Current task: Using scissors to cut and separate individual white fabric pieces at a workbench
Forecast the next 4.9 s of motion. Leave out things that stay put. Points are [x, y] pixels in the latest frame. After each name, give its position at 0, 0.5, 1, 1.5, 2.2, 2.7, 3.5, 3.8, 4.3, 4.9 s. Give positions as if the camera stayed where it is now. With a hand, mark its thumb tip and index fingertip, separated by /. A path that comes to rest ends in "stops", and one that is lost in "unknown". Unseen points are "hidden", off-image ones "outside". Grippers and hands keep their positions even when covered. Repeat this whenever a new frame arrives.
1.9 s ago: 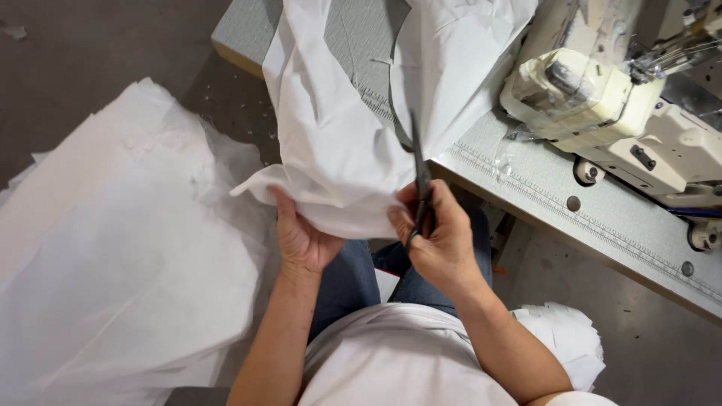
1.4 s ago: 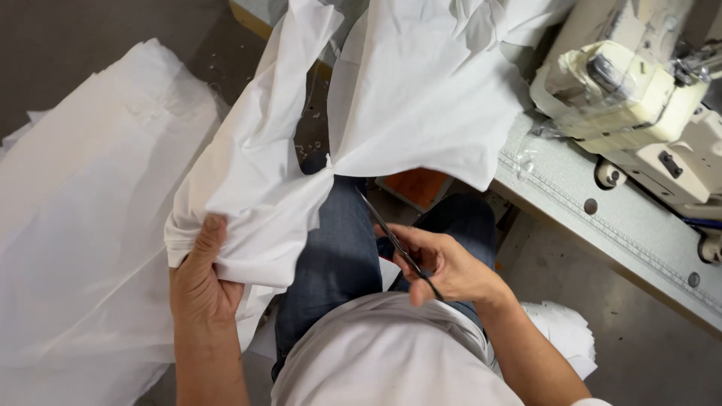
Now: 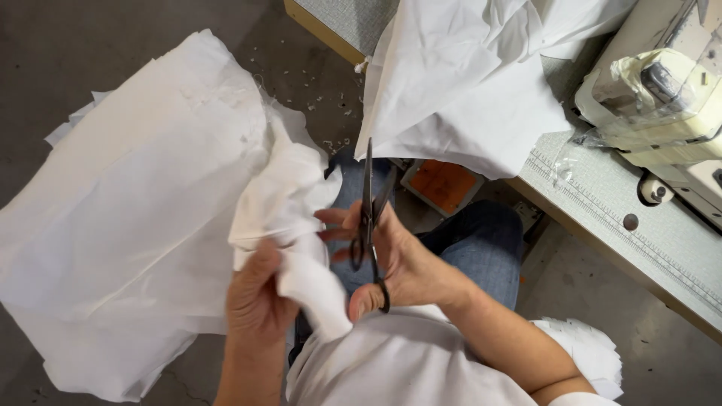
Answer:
black metal scissors: [368, 214] [434, 222] [408, 197] [526, 110] [275, 271] [507, 148] [451, 200] [430, 185] [416, 181] [409, 183]
white fabric piece: [288, 220] [319, 206] [327, 188] [294, 107] [153, 206] [229, 167] stops
white fabric piece: [463, 90] [463, 90] [463, 90] [463, 90] [463, 90] [470, 65] [312, 164] [295, 191] [287, 196] [283, 206]
white fabric piece: [581, 23] [581, 23] [581, 23] [581, 23] [581, 23] [581, 23] [523, 58] [489, 88] stops
left hand: [276, 248]/[271, 208] [289, 179]/[283, 177] [325, 163]/[328, 152] outside [72, 317]/[1, 339] [405, 126]/[400, 106] [258, 242]/[251, 197] [241, 263]/[239, 223] [238, 275]/[235, 239] [232, 287]/[227, 248]
right hand: [358, 312]/[348, 223] [399, 265]/[413, 237] [339, 255]/[390, 169] [436, 127]/[466, 98] [324, 259]/[284, 247] [494, 169]/[509, 163] [495, 251]/[430, 199] [468, 221]/[398, 169] [455, 225]/[385, 171] [427, 238]/[385, 179]

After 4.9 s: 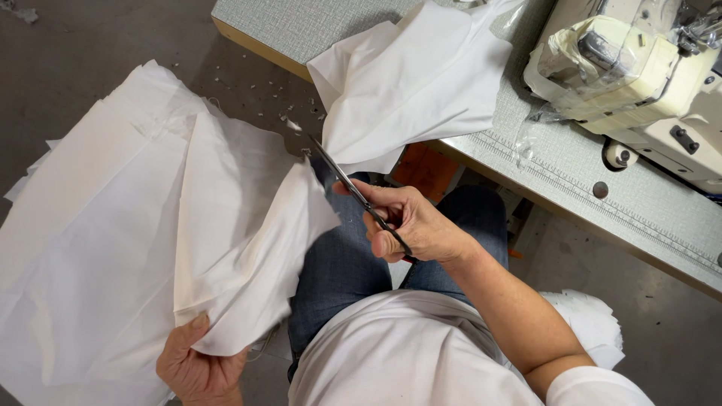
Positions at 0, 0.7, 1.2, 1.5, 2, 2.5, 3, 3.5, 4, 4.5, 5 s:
black metal scissors: [354, 192] [371, 232] [377, 160] [194, 312] [405, 157] [381, 225] [408, 230] [380, 169] [369, 169] stops
white fabric piece: [243, 231] [260, 224] outside outside [75, 238] stops
white fabric piece: [406, 88] [406, 88] [406, 88] [406, 88] [406, 88] [404, 121] [221, 177] [211, 197] [209, 203] [216, 211] [217, 209]
white fabric piece: hidden outside outside outside outside outside [428, 34] [425, 44] stops
left hand: [203, 320]/[196, 281] [287, 218]/[295, 201] outside outside [223, 244]/[220, 227] [341, 124]/[365, 124] [171, 188]/[150, 173] [144, 220]/[122, 203] [142, 239]/[126, 213] [144, 249]/[127, 222] [139, 252]/[124, 229]
right hand: [375, 247]/[335, 190] [357, 275]/[359, 233] [355, 196]/[372, 153] [246, 304]/[200, 297] [411, 177]/[417, 144] [430, 243]/[393, 213] [441, 274]/[380, 215] [407, 204]/[353, 153] [396, 208]/[344, 154] [395, 212]/[344, 152] [384, 219]/[345, 163]

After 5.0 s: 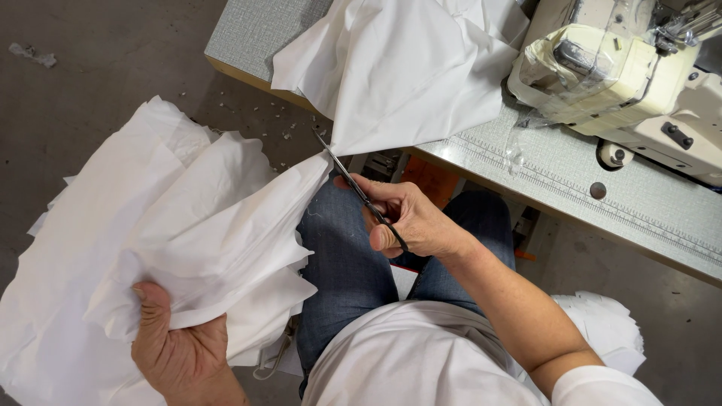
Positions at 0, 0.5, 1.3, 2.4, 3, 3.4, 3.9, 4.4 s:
black metal scissors: [354, 186] [346, 177] [339, 214] [369, 199] [407, 199] [468, 74] [460, 175] [427, 170]
white fabric piece: [214, 237] [220, 248] [276, 224] [142, 260] stops
white fabric piece: [400, 70] [400, 70] [400, 70] [400, 70] [388, 108] [353, 128] [309, 150] [280, 171]
left hand: [143, 283]/[130, 261] [147, 293]/[134, 266] [234, 224]/[241, 200] [126, 297]/[93, 296] [313, 147]/[305, 158] [237, 170]/[237, 174] [211, 200]/[201, 208] [182, 226]/[176, 236]
right hand: [373, 238]/[337, 184] [382, 226]/[323, 179] [320, 261]/[322, 220] [371, 221]/[367, 188] [398, 219]/[406, 199] [429, 123]/[448, 69] [487, 203]/[432, 177] [454, 208]/[400, 169]

